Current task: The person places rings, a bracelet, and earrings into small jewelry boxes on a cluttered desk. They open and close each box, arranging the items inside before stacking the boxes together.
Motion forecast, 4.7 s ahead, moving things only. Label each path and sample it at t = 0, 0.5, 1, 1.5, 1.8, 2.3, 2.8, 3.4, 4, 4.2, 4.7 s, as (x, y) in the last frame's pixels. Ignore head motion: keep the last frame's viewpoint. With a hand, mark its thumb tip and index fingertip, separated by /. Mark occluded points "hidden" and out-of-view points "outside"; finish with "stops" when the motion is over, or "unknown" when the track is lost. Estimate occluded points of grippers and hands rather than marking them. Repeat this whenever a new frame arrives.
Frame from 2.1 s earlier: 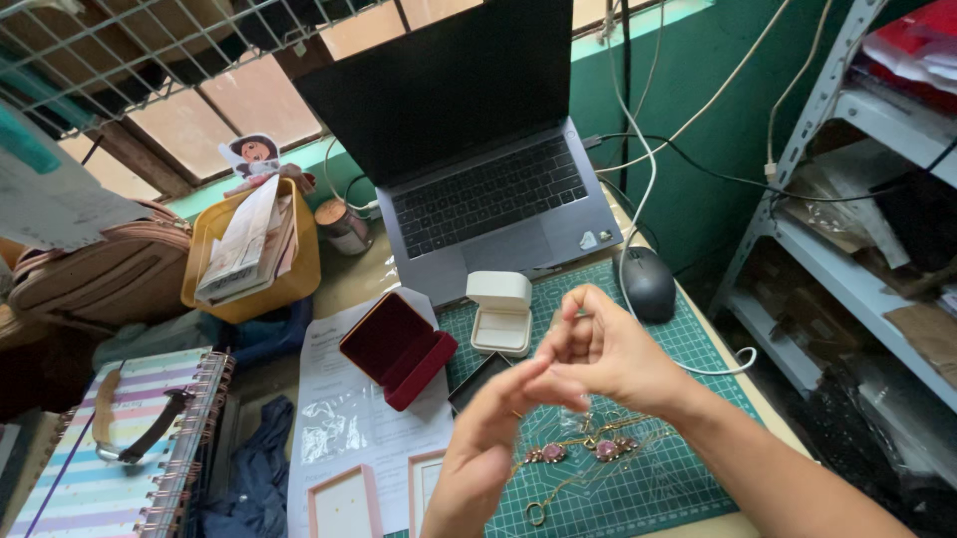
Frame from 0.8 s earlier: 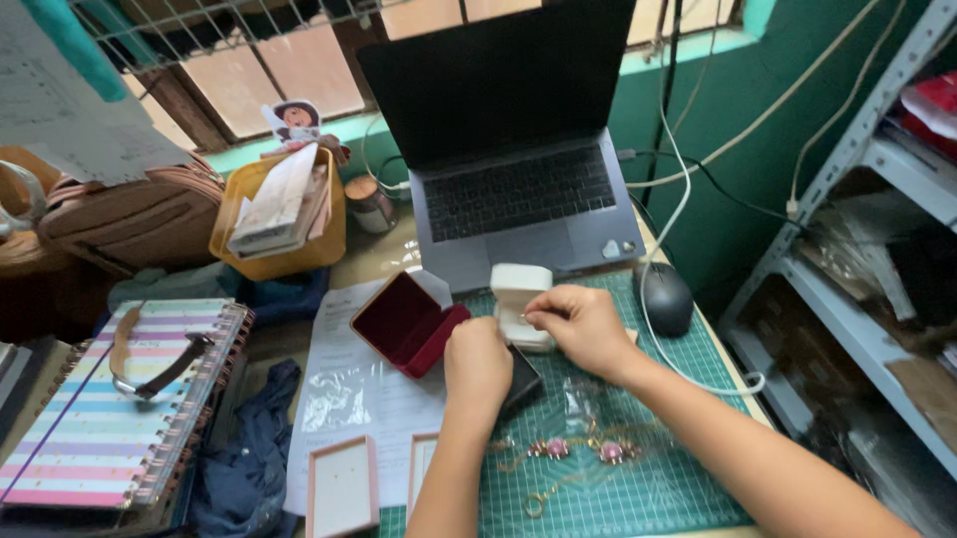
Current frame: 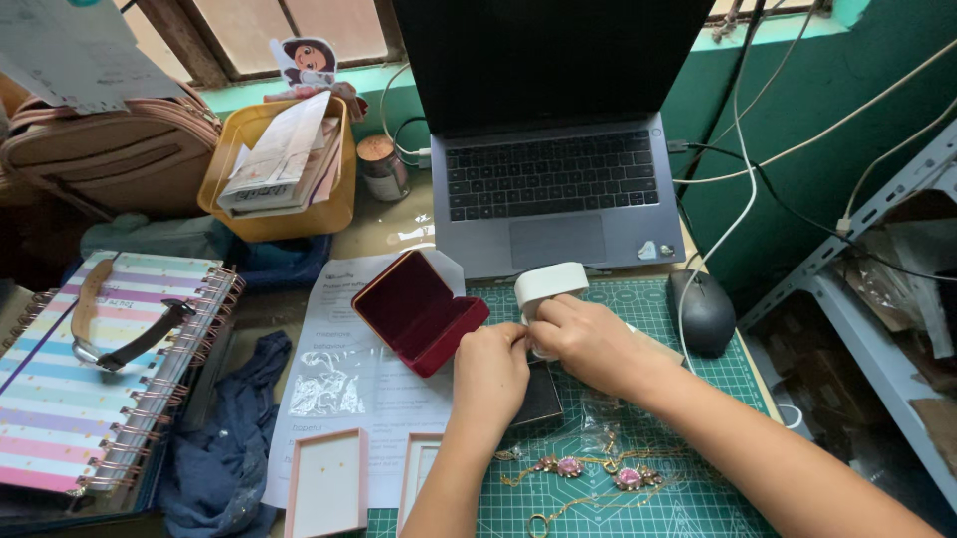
small gold ring: hidden hidden hidden hidden hidden (612, 368) (583, 359) hidden hidden hidden hidden
left hand: (525, 337)/(530, 331) (519, 326)/(525, 309) (708, 491)/(800, 506) (611, 519)/(667, 336) (522, 446)/(650, 347) (605, 380)/(609, 373) (574, 367)/(576, 356) (536, 345)/(542, 331) (538, 345)/(544, 330) (542, 337)/(544, 322) (395, 421)/(561, 314)
right hand: (540, 348)/(542, 336) (591, 324)/(574, 309) (670, 357)/(639, 327) (632, 431)/(611, 329) (644, 437)/(620, 347) (615, 392)/(649, 347) (597, 364)/(592, 355) (568, 330)/(570, 327) (571, 335)/(568, 332) (569, 341)/(565, 337) (608, 422)/(577, 305)

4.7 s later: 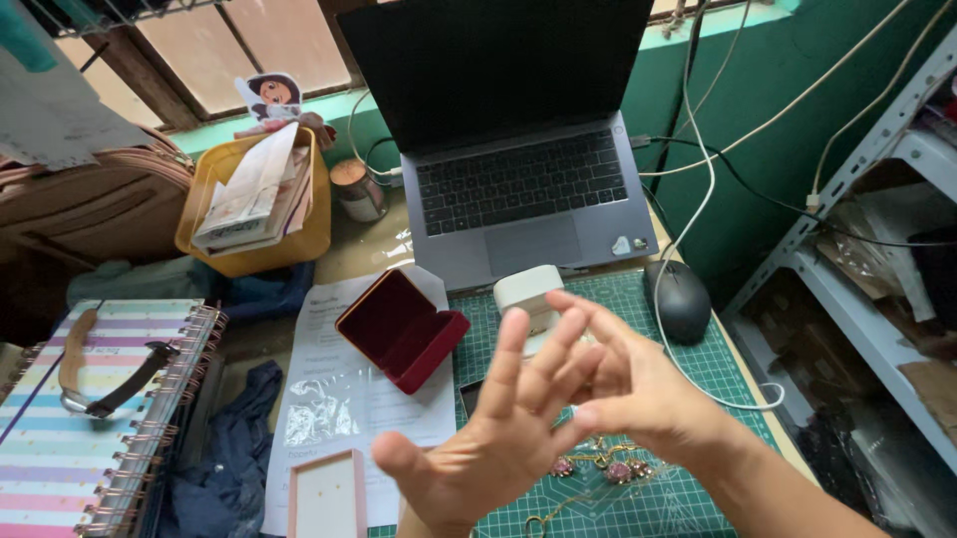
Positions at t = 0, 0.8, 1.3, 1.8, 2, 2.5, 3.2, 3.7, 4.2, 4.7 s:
gold ring with broad ornament: hidden hidden hidden hidden (577, 331) (556, 347) (549, 331) (543, 324) (537, 324) (542, 315)
left hand: (364, 430)/(520, 309) (409, 424)/(562, 326) (416, 459)/(589, 354) (442, 483)/(577, 345) (535, 418)/(587, 336) (537, 349)/(546, 344) (527, 349)/(530, 331) (508, 365)/(516, 325) (510, 364)/(514, 323) (518, 380)/(521, 305)
right hand: (576, 409)/(545, 298) (570, 407)/(549, 311) (566, 413)/(547, 315) (566, 392)/(554, 311) (595, 338)/(594, 273) (560, 359)/(574, 298) (562, 341)/(558, 328) (560, 325)/(555, 316) (554, 327)/(549, 319) (589, 319)/(555, 307)

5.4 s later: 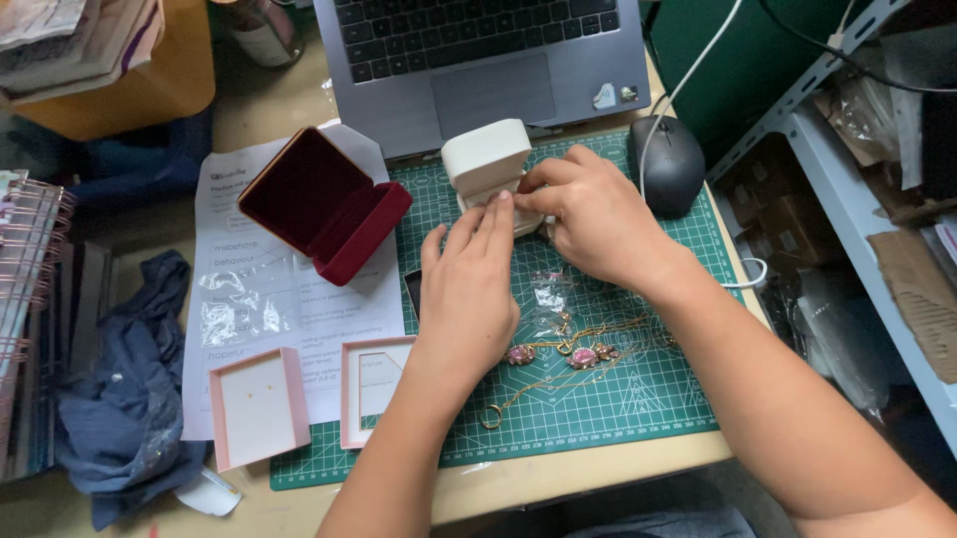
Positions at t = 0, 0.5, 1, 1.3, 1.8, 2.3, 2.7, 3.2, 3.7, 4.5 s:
left hand: (486, 277)/(500, 195) (488, 279)/(499, 196) (491, 278)/(500, 200) (494, 275)/(499, 202) (467, 258)/(469, 177) (465, 258)/(462, 171) (467, 260)/(464, 170) (452, 253)/(439, 158) (472, 264)/(476, 169) (453, 236)/(459, 213)
right hand: (553, 214)/(518, 201) (556, 213)/(517, 204) (559, 217)/(518, 208) (554, 215)/(515, 207) (568, 202)/(527, 182) (552, 213)/(517, 200) (556, 211)/(517, 201) (577, 255)/(555, 252) (563, 272)/(569, 269) (582, 286)/(556, 259)

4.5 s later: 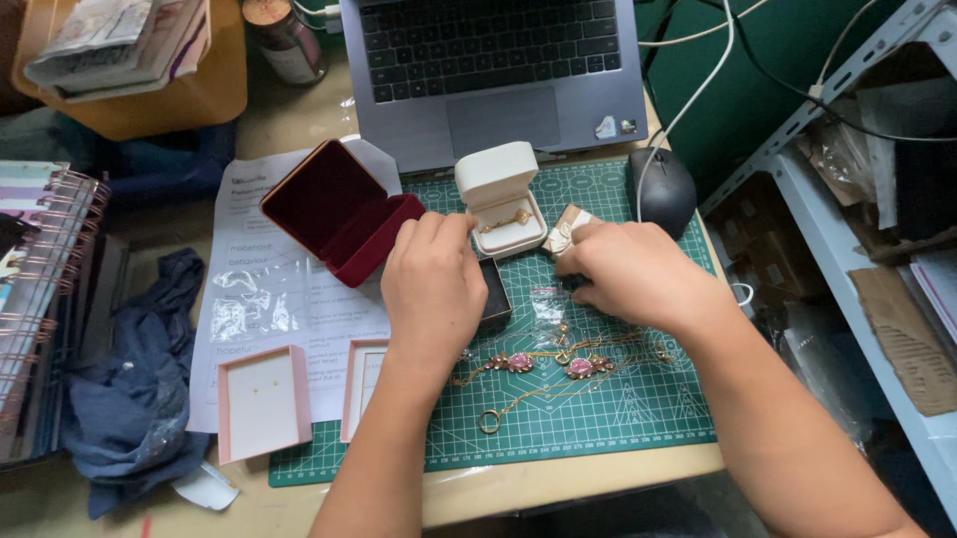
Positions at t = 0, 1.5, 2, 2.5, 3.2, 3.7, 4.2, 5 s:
brown gift box lid with cream bow: (570, 232) (570, 232) (570, 232) (570, 232) (589, 231) (592, 222) (605, 181) (590, 178)
silver band ring: hidden hidden hidden hidden hidden hidden (591, 259) (540, 232)
left hand: (464, 245)/(470, 224) (466, 263)/(487, 226) (471, 275)/(502, 240) (410, 276)/(407, 268) (434, 272)/(424, 270) (459, 249)/(456, 242) (490, 235)/(488, 223) (458, 231)/(461, 230)
right hand: (581, 298)/(557, 272) (522, 228)/(531, 223) (557, 239)/(524, 238) (578, 228)/(574, 216) (605, 278)/(588, 188) (607, 268)/(585, 195) (612, 221)/(614, 166) (561, 237)/(561, 227)

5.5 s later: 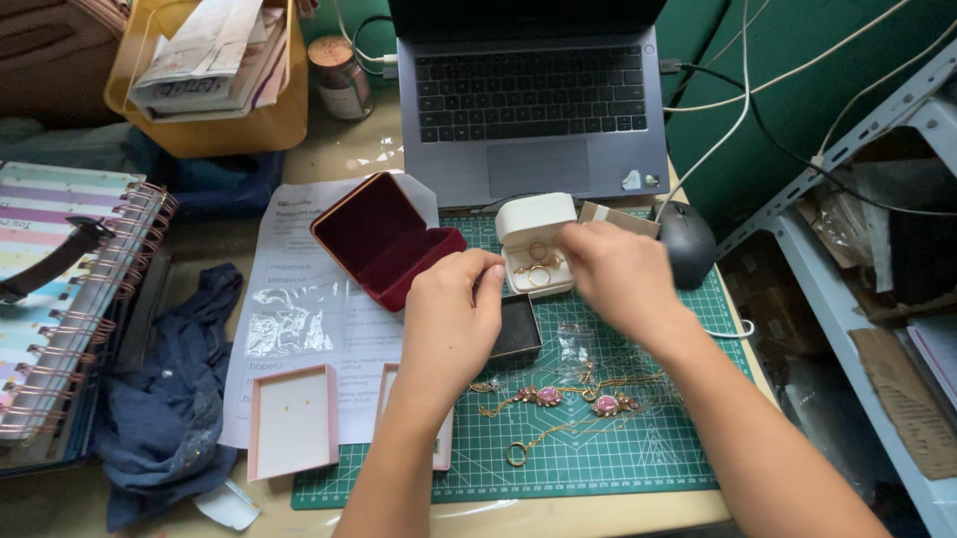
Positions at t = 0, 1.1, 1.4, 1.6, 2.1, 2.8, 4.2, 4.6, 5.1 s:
white hinged ring box: (537, 245) (542, 244) (540, 244) (540, 246) (541, 244) (543, 242) (550, 262) (541, 258) (533, 255)
gold ring with broad ornament: (554, 259) (554, 259) (554, 259) (554, 259) (554, 259) (559, 260) (563, 278) (557, 276) hidden
left hand: (497, 266)/(501, 262) (516, 296)/(531, 256) (512, 294)/(526, 250) (501, 295)/(509, 246) (501, 271)/(493, 236) (515, 283)/(509, 257) (544, 312)/(513, 237) (534, 312)/(505, 229) (523, 308)/(489, 215)
right hand: (566, 250)/(565, 246) (567, 246)/(569, 243) (560, 246)/(555, 242) (567, 250)/(559, 244) (622, 212)/(613, 208) (586, 237)/(574, 184) (578, 217)/(567, 212) (574, 221)/(560, 210) (563, 225)/(543, 200)

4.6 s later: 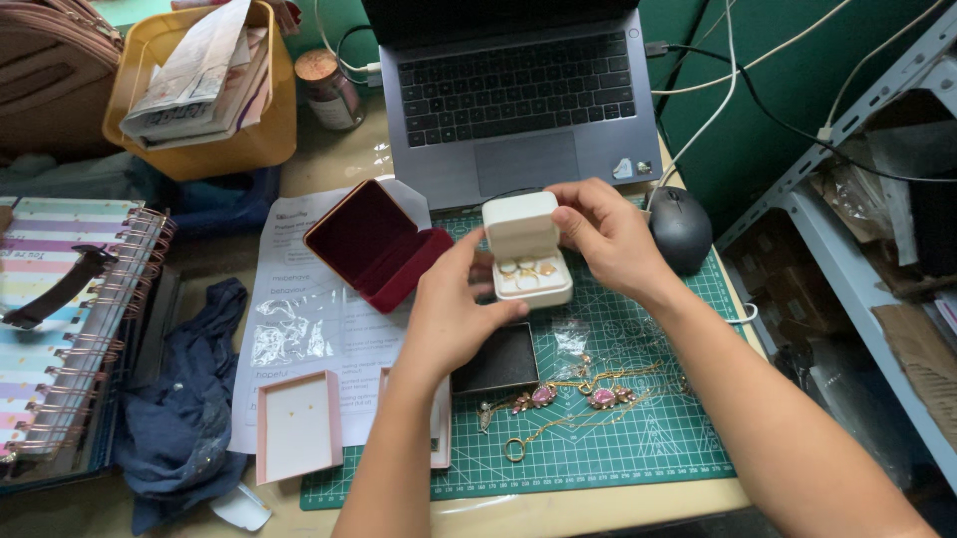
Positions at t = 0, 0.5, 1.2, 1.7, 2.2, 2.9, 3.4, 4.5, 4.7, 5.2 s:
white hinged ring box: (526, 251) (519, 249) (523, 258) (520, 260) (516, 228) stops
shallow black-lined box base: (498, 359) (498, 359) (498, 359) (498, 359) (501, 357) (533, 300) (523, 306) stops
small silver chain: (484, 415) (484, 415) (484, 415) (484, 415) (484, 415) (484, 415) (484, 415) (503, 354) (502, 348) (512, 314)
left hand: (523, 305)/(490, 225) (514, 301)/(474, 212) (518, 298)/(487, 237) (507, 296)/(481, 207) (494, 406)/(493, 307) (542, 340)/(511, 272) (473, 321)/(467, 315) (496, 381)/(501, 367) (505, 370)/(510, 351) (497, 341)/(510, 300)
right hand: (558, 212)/(545, 202) (546, 217)/(527, 193) (556, 282)/(542, 262) (538, 291)/(537, 199) (533, 265)/(537, 198) (624, 304)/(621, 301) (560, 391)/(552, 375) (561, 355)/(544, 343) (537, 376)/(515, 355) (563, 313)/(542, 316)

